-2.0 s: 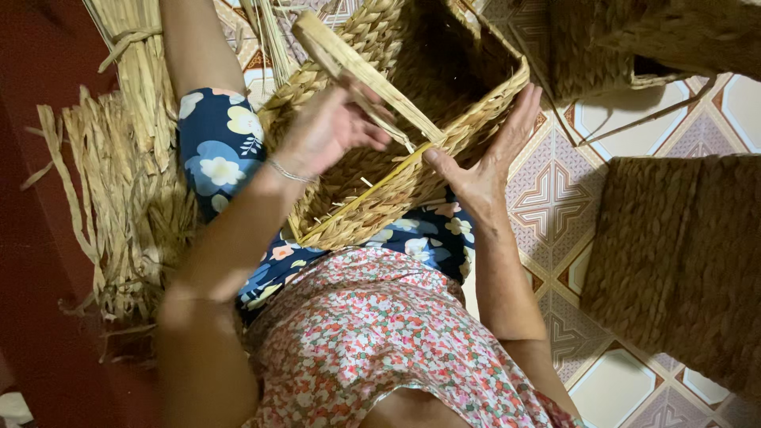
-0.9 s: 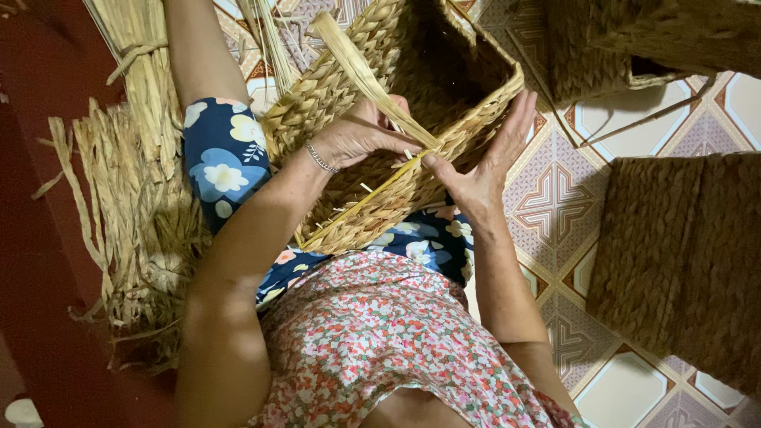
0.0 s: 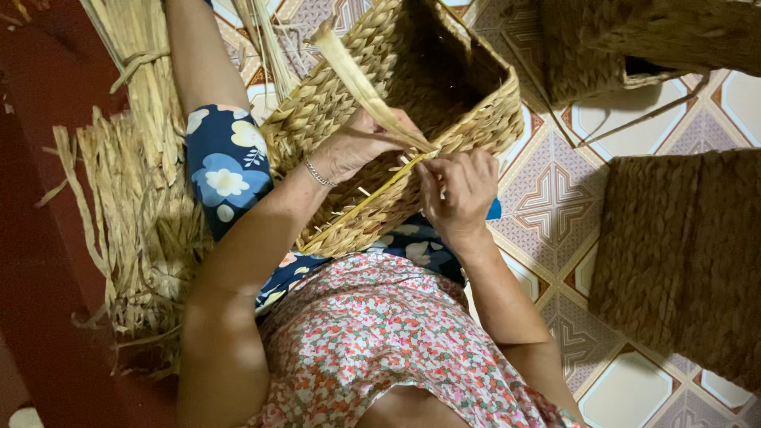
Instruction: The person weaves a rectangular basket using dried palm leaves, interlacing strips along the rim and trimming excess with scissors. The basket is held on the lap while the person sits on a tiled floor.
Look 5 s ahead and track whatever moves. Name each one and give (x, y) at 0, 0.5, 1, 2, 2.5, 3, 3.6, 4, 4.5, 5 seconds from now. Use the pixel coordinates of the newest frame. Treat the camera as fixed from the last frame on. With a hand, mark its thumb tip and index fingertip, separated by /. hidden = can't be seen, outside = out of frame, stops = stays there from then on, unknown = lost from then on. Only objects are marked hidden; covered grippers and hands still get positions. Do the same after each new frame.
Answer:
rectangular woven basket with unfinished rim: (392, 119) (390, 119) (389, 119) (388, 123) (389, 110) (386, 101) stops
flat dried palm leaf strip: (354, 78) (430, 190) (442, 217) (371, 199) (319, 86) (313, 87) (322, 124) (324, 131) (336, 112) (339, 102)
left hand: (418, 148)/(419, 140) (414, 153)/(424, 141) (412, 158)/(409, 152) (402, 150)/(382, 167) (293, 60)/(288, 51) (248, 64)/(246, 35) (380, 131)/(375, 125) (387, 146)/(389, 130) (395, 150)/(396, 137) (397, 148)/(400, 132)
right hand: (416, 157)/(432, 163) (469, 262)/(480, 264) (474, 255)/(477, 236) (435, 184)/(452, 152) (406, 155)/(502, 85) (404, 148)/(496, 84) (412, 147)/(494, 89) (406, 152)/(493, 89) (407, 146)/(492, 93) (408, 150)/(483, 96)

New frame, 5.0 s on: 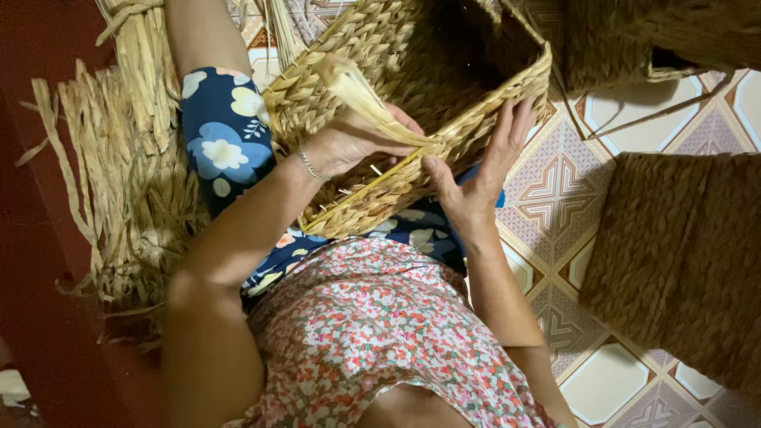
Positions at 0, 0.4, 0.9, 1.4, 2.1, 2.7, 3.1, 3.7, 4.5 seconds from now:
flat dried palm leaf strip: (354, 93) (362, 97) (441, 199) (448, 215) (431, 218) (362, 161) (328, 90) (322, 83) (381, 104)
left hand: (412, 149)/(417, 132) (414, 157)/(418, 137) (419, 167)/(423, 143) (424, 163)/(426, 145) (408, 172)/(426, 147) (385, 125)/(393, 133) (293, 50)/(232, 10) (284, 44)/(303, 56) (406, 162)/(404, 132)
right hand: (423, 152)/(512, 103) (418, 165)/(432, 164) (491, 275)/(492, 275) (474, 264)/(482, 238) (427, 236)/(428, 250) (437, 150)/(442, 120) (411, 172)/(422, 150) (417, 194)/(409, 167) (418, 194)/(414, 170)

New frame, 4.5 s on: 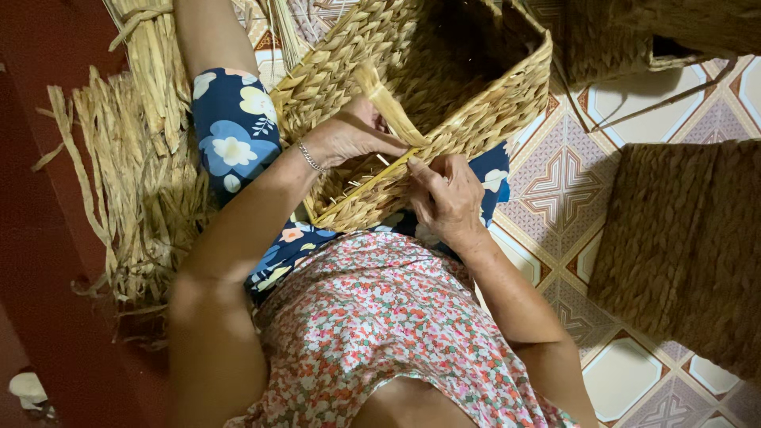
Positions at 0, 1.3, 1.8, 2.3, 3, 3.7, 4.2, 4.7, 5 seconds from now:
rectangular woven basket with unfinished rim: (411, 93) (416, 92) (413, 102) (427, 98) (411, 100) (413, 91) stops
flat dried palm leaf strip: (380, 97) (404, 138) (437, 220) (426, 194) (425, 223) (352, 70) (345, 76) (363, 103) (376, 99)
left hand: (406, 155)/(404, 126) (397, 142)/(404, 130) (409, 171)/(413, 155) (406, 167)/(422, 133) (410, 164)/(413, 147) (362, 67)/(359, 52) (317, 77)/(322, 31) (364, 114)/(358, 112) (391, 145)/(380, 131)
right hand: (418, 186)/(413, 161) (445, 214)/(454, 218) (477, 291)/(474, 283) (432, 210)/(437, 216) (432, 248)/(441, 265) (416, 163)/(428, 126) (411, 193)/(400, 161) (415, 188)/(402, 159) (420, 191)/(403, 162)

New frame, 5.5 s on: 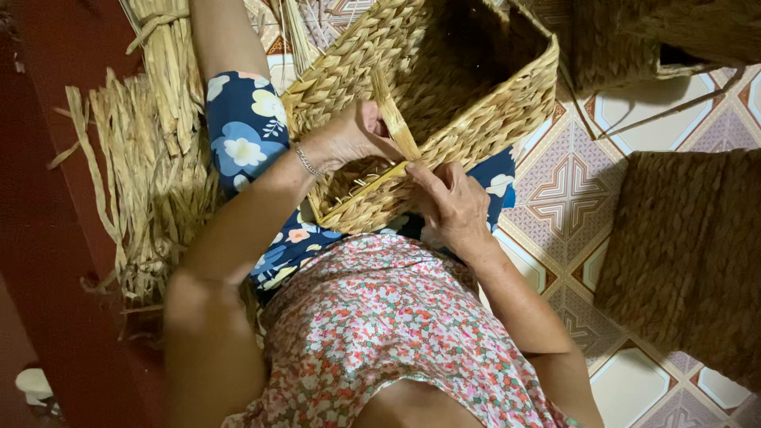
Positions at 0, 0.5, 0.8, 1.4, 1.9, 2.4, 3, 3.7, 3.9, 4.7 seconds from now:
rectangular woven basket with unfinished rim: (420, 95) (423, 95) (420, 94) (422, 97) (421, 66) (423, 68) (421, 62) (421, 70) stops
flat dried palm leaf strip: (389, 109) (385, 118) (399, 135) (437, 218) (454, 174) (453, 174) (396, 96) (352, 65) (357, 70) (395, 78)
left hand: (406, 155)/(391, 135) (401, 156)/(389, 142) (401, 169)/(412, 146) (397, 179)/(401, 156) (432, 118)/(429, 124) (446, 127)/(439, 114) (419, 92)/(425, 89) (337, 66)/(327, 31) (322, 57)/(327, 48) (422, 116)/(423, 98)
right hand: (426, 197)/(412, 165) (414, 181)/(424, 171) (421, 187)/(431, 194) (469, 272)/(475, 255) (455, 152)/(455, 169) (453, 181)/(462, 206) (476, 122)/(469, 109) (435, 124)/(467, 84) (436, 124)/(467, 87) (440, 124)/(454, 119)

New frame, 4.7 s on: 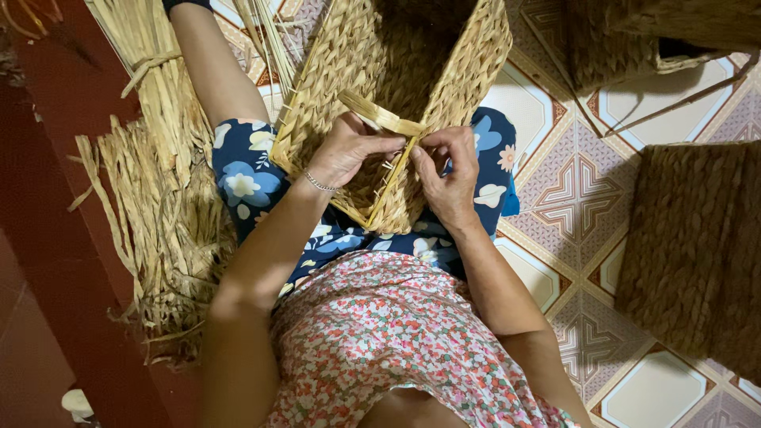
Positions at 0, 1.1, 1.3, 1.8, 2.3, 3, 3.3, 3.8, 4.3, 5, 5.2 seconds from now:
flat dried palm leaf strip: (369, 111) (423, 168) (449, 201) (430, 176) (427, 180) (363, 123) (346, 104) (344, 116) (362, 126) (380, 121) (385, 125)
left hand: (399, 143)/(399, 125) (404, 144)/(408, 131) (408, 148)/(413, 133) (415, 160)/(403, 157) (415, 156)/(405, 161) (396, 134)/(400, 141) (340, 91)/(309, 64) (319, 112)/(319, 105) (383, 153)/(387, 141) (399, 155)/(399, 136) (399, 156)/(403, 139)
right hand: (416, 149)/(428, 144) (460, 207)/(467, 211) (494, 250)/(495, 248) (435, 187)/(444, 178) (428, 194)/(443, 217) (429, 136)/(426, 113) (410, 156)/(433, 115) (406, 158)/(436, 126) (407, 158)/(437, 125) (410, 158)/(419, 156) (412, 163)/(418, 152)

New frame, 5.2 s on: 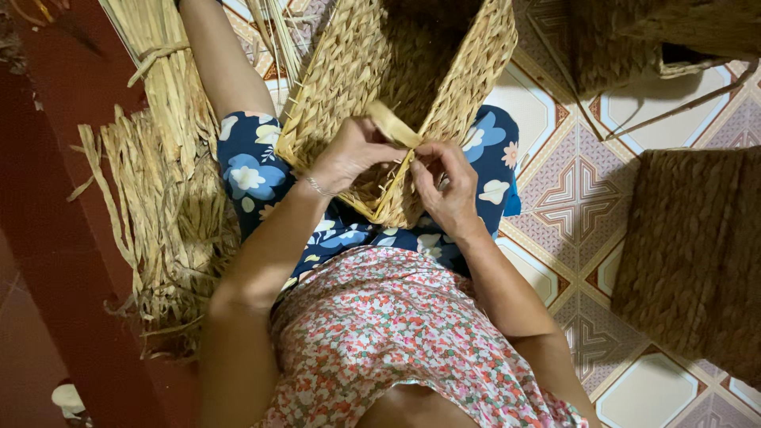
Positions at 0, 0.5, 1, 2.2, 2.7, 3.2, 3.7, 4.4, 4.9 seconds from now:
flat dried palm leaf strip: (390, 122) (412, 165) (435, 198) (358, 106) (347, 113) (355, 121) (375, 132) (384, 132) (412, 176)
left hand: (403, 154)/(407, 137) (401, 160)/(402, 139) (404, 162)/(400, 154) (405, 146)/(405, 150) (335, 97)/(297, 72) (331, 117)/(332, 116) (384, 152)/(387, 140) (392, 152)/(394, 142) (394, 165)/(397, 147)
right hand: (416, 162)/(423, 151) (447, 195)/(455, 200) (460, 244)/(468, 225) (440, 158)/(424, 165) (411, 160)/(430, 147) (410, 159)/(425, 155) (412, 155)/(425, 157) (410, 158)/(420, 154) (442, 204)/(447, 208)

